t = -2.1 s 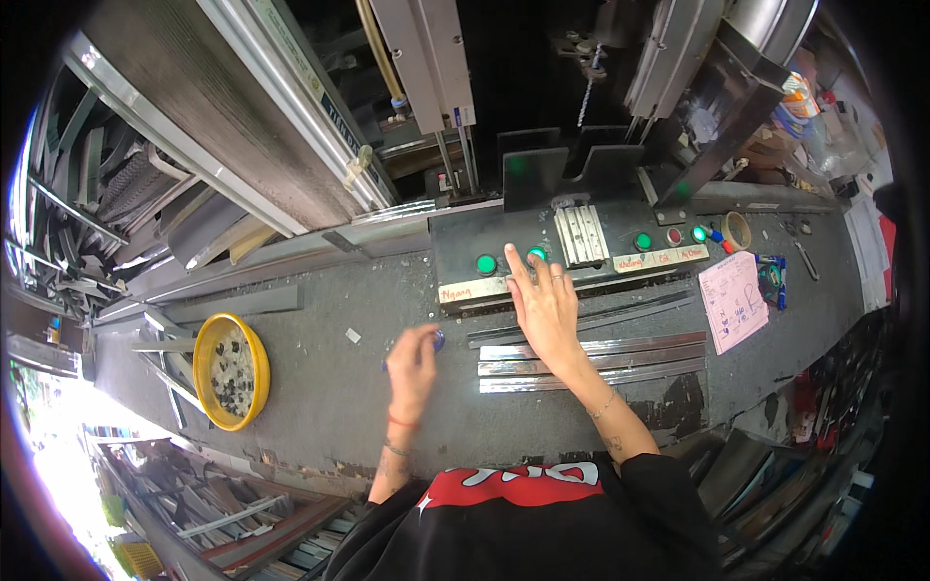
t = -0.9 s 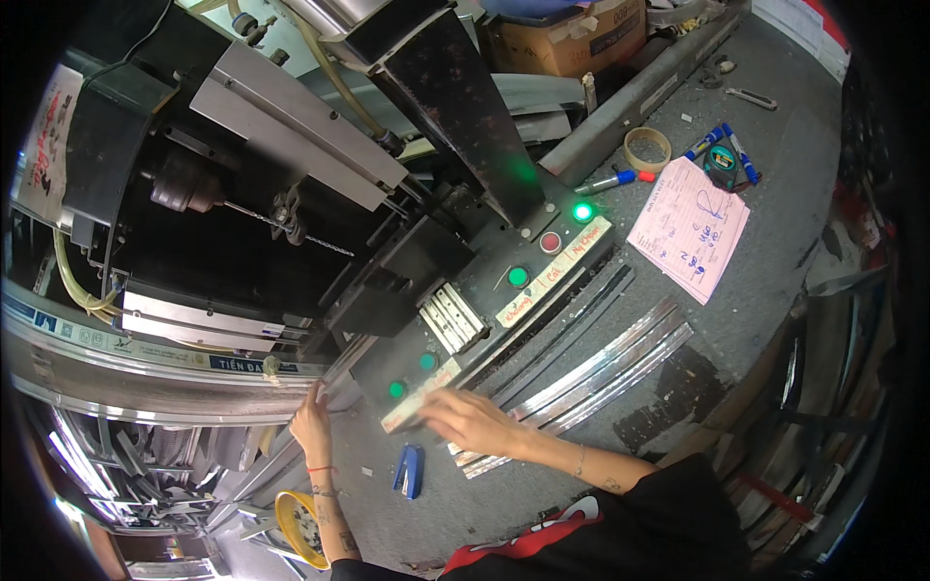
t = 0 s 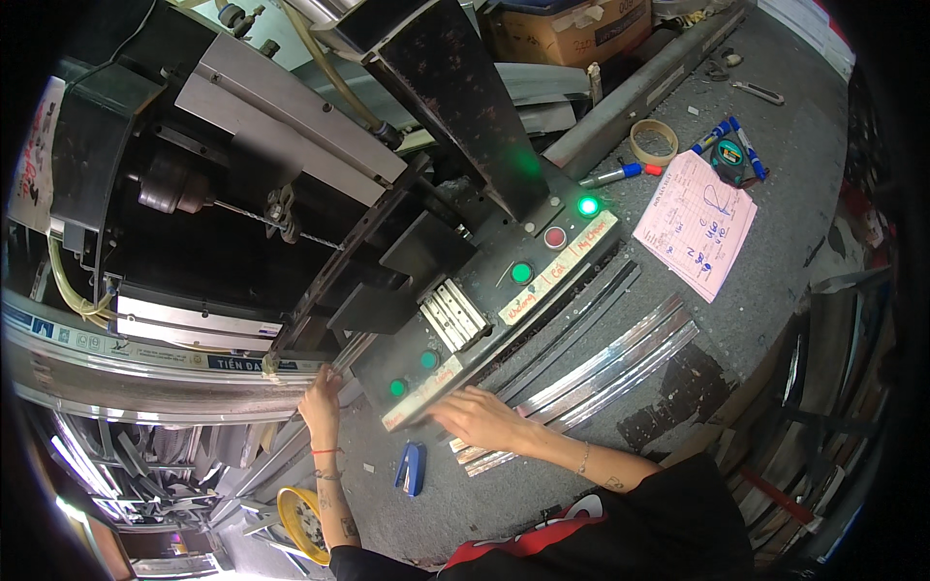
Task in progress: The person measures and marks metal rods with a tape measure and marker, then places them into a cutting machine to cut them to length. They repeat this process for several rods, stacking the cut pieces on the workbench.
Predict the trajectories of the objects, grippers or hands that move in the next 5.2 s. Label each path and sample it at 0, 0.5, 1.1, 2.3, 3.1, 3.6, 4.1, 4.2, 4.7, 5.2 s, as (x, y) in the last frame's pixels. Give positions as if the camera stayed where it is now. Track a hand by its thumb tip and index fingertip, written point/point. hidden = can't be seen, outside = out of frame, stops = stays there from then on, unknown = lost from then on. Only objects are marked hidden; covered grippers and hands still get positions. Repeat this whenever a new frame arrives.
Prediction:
left hand: (337, 378)/(326, 366) (421, 419)/(389, 393) (437, 414)/(417, 383) (561, 462)/(566, 446) (564, 443)/(568, 432) stops
right hand: (439, 422)/(432, 410) (446, 413)/(439, 401) (454, 411)/(443, 400) (531, 267)/(542, 257) (539, 265)/(546, 259) (539, 261)/(548, 259) stops

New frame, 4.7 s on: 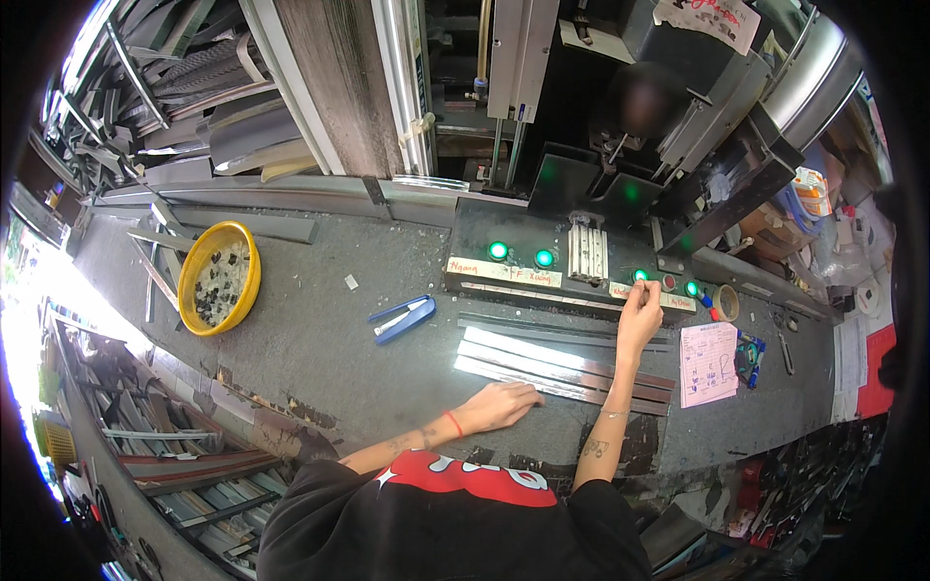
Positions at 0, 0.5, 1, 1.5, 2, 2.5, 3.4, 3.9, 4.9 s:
shiny metal rod: (434, 183) (434, 183) (434, 183) (434, 183) (434, 183) (434, 183) (434, 183) (434, 183) (645, 240)
left hand: (528, 407)/(539, 401) (528, 408)/(539, 402) (528, 408)/(539, 402) (528, 408)/(539, 402) (528, 407)/(539, 402) (527, 408)/(539, 401) (522, 407)/(536, 399) (429, 215)/(409, 188) (490, 225)/(489, 210)
right hand: (638, 283)/(638, 286) (639, 284)/(638, 287) (634, 282)/(640, 279) (634, 280)/(641, 276) (637, 276)/(642, 279) (619, 275)/(627, 268) (530, 269)/(545, 235) (636, 337)/(655, 306) (696, 269)/(708, 248)

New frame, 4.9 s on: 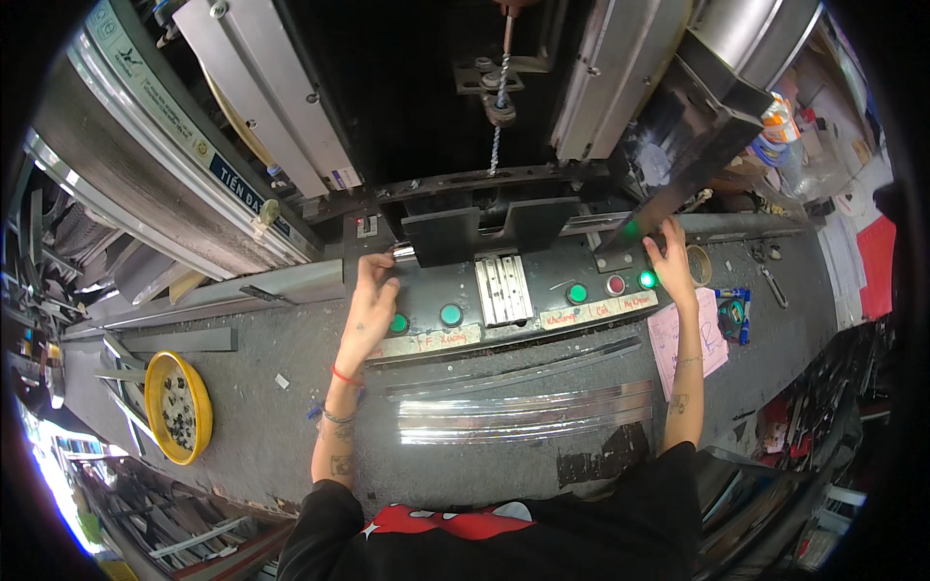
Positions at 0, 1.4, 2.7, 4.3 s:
shiny metal rod: (581, 225) (621, 222) (610, 218) hidden
left hand: (390, 282)/(385, 264) (424, 358)/(422, 328) (430, 355)/(429, 333) (526, 468)/(530, 460)
right hand: (650, 240)/(659, 212) (679, 228)/(676, 209) (709, 287)/(717, 257) (574, 297)/(576, 294)

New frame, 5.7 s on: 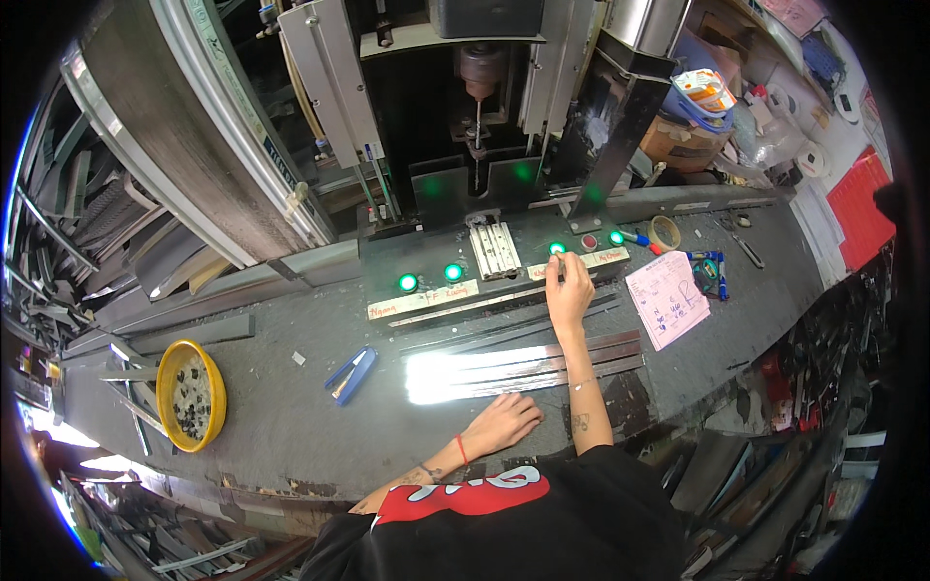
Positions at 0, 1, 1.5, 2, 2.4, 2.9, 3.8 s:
left hand: (537, 424)/(537, 417) (536, 424)/(536, 417) (531, 426)/(533, 419) (531, 426)/(533, 418) (533, 424)/(534, 417) (534, 424)/(534, 417) (428, 314)/(416, 278)

